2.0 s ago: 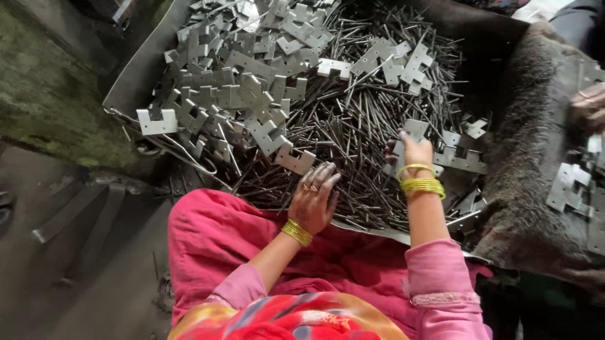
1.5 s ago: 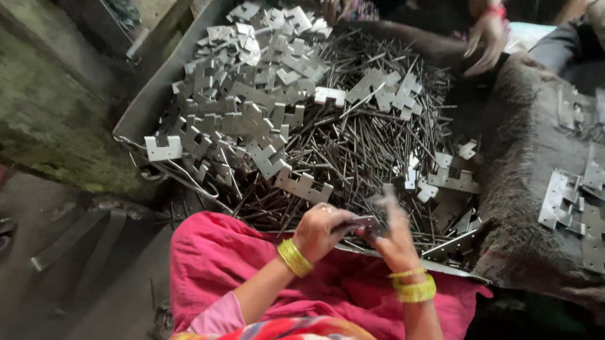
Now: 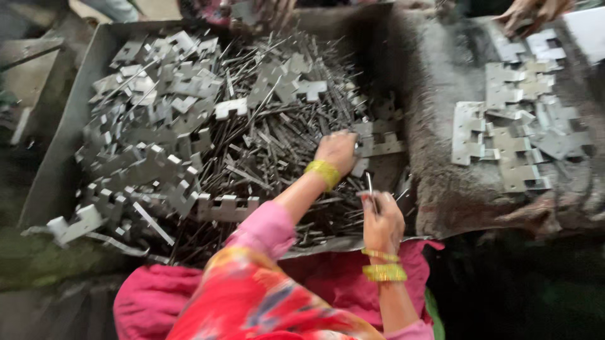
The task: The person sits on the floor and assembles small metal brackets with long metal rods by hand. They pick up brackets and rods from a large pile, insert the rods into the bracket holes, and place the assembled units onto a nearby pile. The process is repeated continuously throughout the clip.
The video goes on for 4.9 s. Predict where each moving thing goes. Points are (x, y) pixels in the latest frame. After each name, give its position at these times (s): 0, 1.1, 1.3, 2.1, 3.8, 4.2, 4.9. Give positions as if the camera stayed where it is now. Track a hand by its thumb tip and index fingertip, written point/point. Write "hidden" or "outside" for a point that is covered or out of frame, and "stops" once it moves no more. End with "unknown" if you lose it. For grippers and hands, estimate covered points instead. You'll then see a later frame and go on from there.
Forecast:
notched metal hinge plate: (371, 200) hidden hidden (303, 210) hidden hidden hidden
notched metal hinge plate: (380, 145) (222, 217) (223, 217) (294, 216) hidden hidden hidden
notched metal hinge plate: (227, 209) (227, 209) (227, 209) (227, 209) (320, 195) (346, 174) (388, 134)
left hand: (351, 151)/(350, 140) (222, 230)/(220, 222) (213, 223)/(214, 218) (277, 198)/(278, 186) (247, 209)/(236, 189) (254, 226)/(238, 205) (298, 207)/(293, 205)
right hand: (364, 200)/(363, 197) (369, 174)/(370, 176) (371, 175)/(372, 176) (317, 193)/(305, 187) (328, 174)/(314, 179) (344, 159)/(339, 159) (369, 144)/(375, 144)

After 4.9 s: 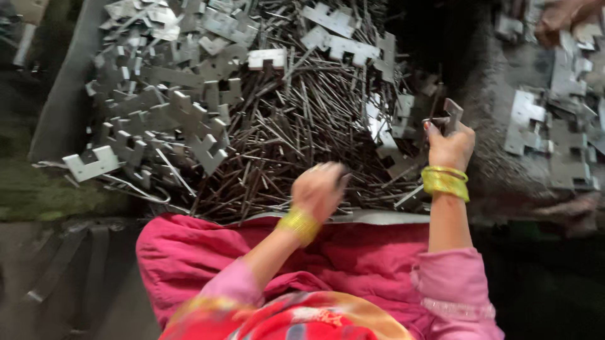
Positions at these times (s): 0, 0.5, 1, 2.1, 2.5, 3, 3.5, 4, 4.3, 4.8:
notched metal hinge plate: (452, 115) (466, 242) (436, 263) (260, 283) (417, 165) (561, 112) hidden hidden hidden hidden
notched metal hinge plate: hidden hidden hidden hidden hidden (301, 217) (380, 152) (405, 120) (536, 207) (432, 255)
thin metal rod: (437, 121) (443, 215) (416, 225) (322, 225) hidden hidden hidden hidden hidden hidden
thin metal rod: hidden hidden hidden hidden hidden hidden hidden hidden (494, 185) (420, 257)
left hand: (343, 178)/(337, 176) (389, 160)/(380, 163) (388, 138)/(378, 134) (304, 227)/(308, 217) (214, 148)/(211, 145) (281, 208)/(283, 208) (309, 198)/(307, 191) (304, 199)/(302, 197) (383, 162)/(384, 154) (396, 120)/(395, 118)
right hand: (425, 123)/(431, 123) (453, 206)/(446, 201) (427, 216)/(422, 207) (333, 233)/(329, 218) (434, 162)/(443, 155) (506, 103)/(532, 101) (388, 131)/(378, 133) (406, 130)/(414, 133) (543, 193)/(553, 182) (446, 238)/(436, 231)

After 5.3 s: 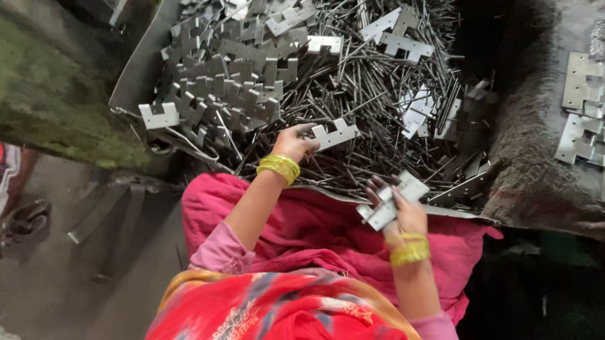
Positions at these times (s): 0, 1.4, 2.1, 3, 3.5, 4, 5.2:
notched metal hinge plate: (393, 202) (434, 168) (589, 111) hidden hidden hidden hidden
notched metal hinge plate: (334, 136) (435, 164) (589, 111) hidden hidden hidden hidden
notched metal hinge plate: hidden (243, 102) (333, 139) (363, 101) (547, 168) (456, 236) (386, 211)
thin metal rod: hidden hidden hidden (340, 110) (527, 156) (447, 234) (381, 207)
left hand: (319, 145)/(317, 125) (254, 122)/(250, 117) (316, 149)/(319, 124) (324, 179)/(327, 168) (402, 134)/(403, 123) (412, 121)/(409, 117) (306, 179)/(293, 162)
right hand: (399, 185)/(394, 177) (437, 189)/(441, 183) (540, 87)/(585, 93) (376, 98)/(378, 105) (536, 152)/(547, 150) (471, 222)/(461, 214) (389, 199)/(387, 186)

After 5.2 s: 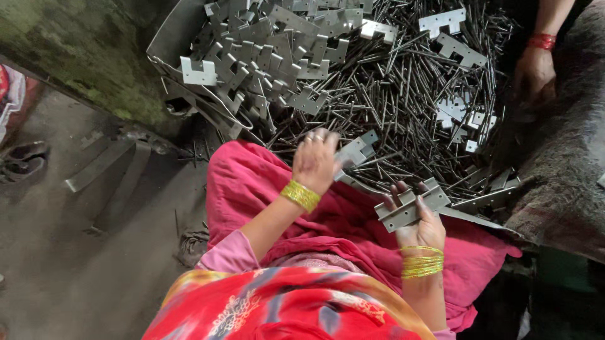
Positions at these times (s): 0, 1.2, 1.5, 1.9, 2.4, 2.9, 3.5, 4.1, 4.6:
notched metal hinge plate: (413, 208) (374, 200) (491, 166) outside hidden hidden hidden hidden hidden
notched metal hinge plate: (356, 151) (359, 148) (359, 148) (359, 148) (359, 148) (359, 148) (379, 129) (354, 141) (365, 142)
notched metal hinge plate: hidden hidden hidden (276, 102) (386, 168) (411, 130) (442, 187) (395, 179) (396, 183)
thin metal rod: (408, 203) (377, 193) hidden hidden hidden hidden hidden hidden hidden
thin metal rod: hidden hidden hidden hidden hidden hidden (432, 187) (387, 177) (390, 179)
left hand: (343, 159)/(334, 140) (361, 182)/(369, 173) (316, 101)/(307, 91) (280, 102)/(279, 98) (388, 153)/(391, 160) (342, 153)/(340, 149) (358, 145)/(363, 136) (339, 152)/(331, 120) (349, 131)/(350, 121)
right hand: (419, 197)/(419, 184) (388, 207)/(385, 196) (498, 189)/(502, 185) outside (404, 170)/(407, 139) (420, 135)/(421, 133) (456, 171)/(450, 162) (395, 167)/(396, 157) (397, 174)/(396, 163)

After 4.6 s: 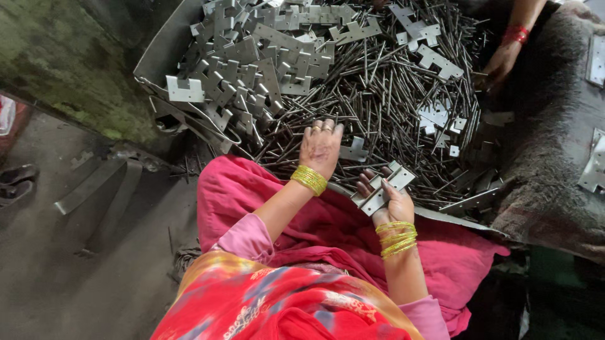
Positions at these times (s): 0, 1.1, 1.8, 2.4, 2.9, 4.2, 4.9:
notched metal hinge plate: (352, 150) (358, 200) (474, 167) hidden hidden hidden hidden
notched metal hinge plate: (385, 190) (360, 205) (472, 169) hidden hidden hidden hidden
notched metal hinge plate: hidden hidden (294, 77) (367, 176) (449, 130) (452, 246) (413, 223)
notched metal hinge plate: hidden hidden hidden hidden hidden (393, 172) (350, 143)
thin metal rod: hidden hidden hidden hidden (357, 165) (440, 246) (405, 220)
left hand: (335, 141)/(336, 130) (349, 181)/(351, 175) (282, 85)/(274, 85) (338, 173)/(343, 171) (352, 175)/(351, 168) (383, 165)/(390, 146) (339, 127)/(340, 118)
right hand: (385, 181)/(384, 170) (375, 206)/(372, 196) (474, 173)/(483, 165) (495, 143)/(499, 138) (429, 129)/(423, 124) (460, 233)/(456, 223) (418, 210)/(414, 198)

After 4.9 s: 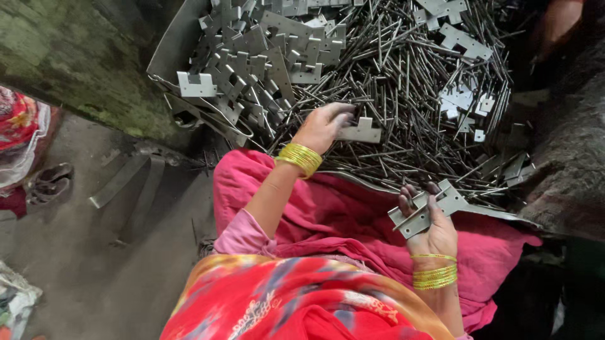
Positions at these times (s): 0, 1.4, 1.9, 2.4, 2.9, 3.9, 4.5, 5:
notched metal hinge plate: (428, 211) (362, 203) (518, 180) (604, 178) outside hidden hidden hidden
notched metal hinge plate: (357, 132) (363, 197) (521, 179) outside outside hidden hidden hidden
notched metal hinge plate: hidden hidden hidden (303, 111) (367, 147) (434, 124) (470, 129) outside
notched metal hinge plate: hidden hidden hidden hidden (332, 127) (334, 115) stops
thin metal rod: hidden hidden hidden hidden hidden hidden (455, 140) (588, 305)
left hand: (345, 117)/(346, 107) (344, 172)/(347, 167) (254, 115)/(244, 111) (296, 109)/(290, 96) (370, 170)/(373, 155) (359, 167)/(362, 155) (363, 159)/(363, 154) (496, 133)/(490, 127)
right hand: (433, 197)/(429, 185) (371, 214)/(373, 207) (512, 197)/(526, 192) (593, 182)/outside outside (423, 119)/(428, 125) (467, 146)/(475, 152) outside

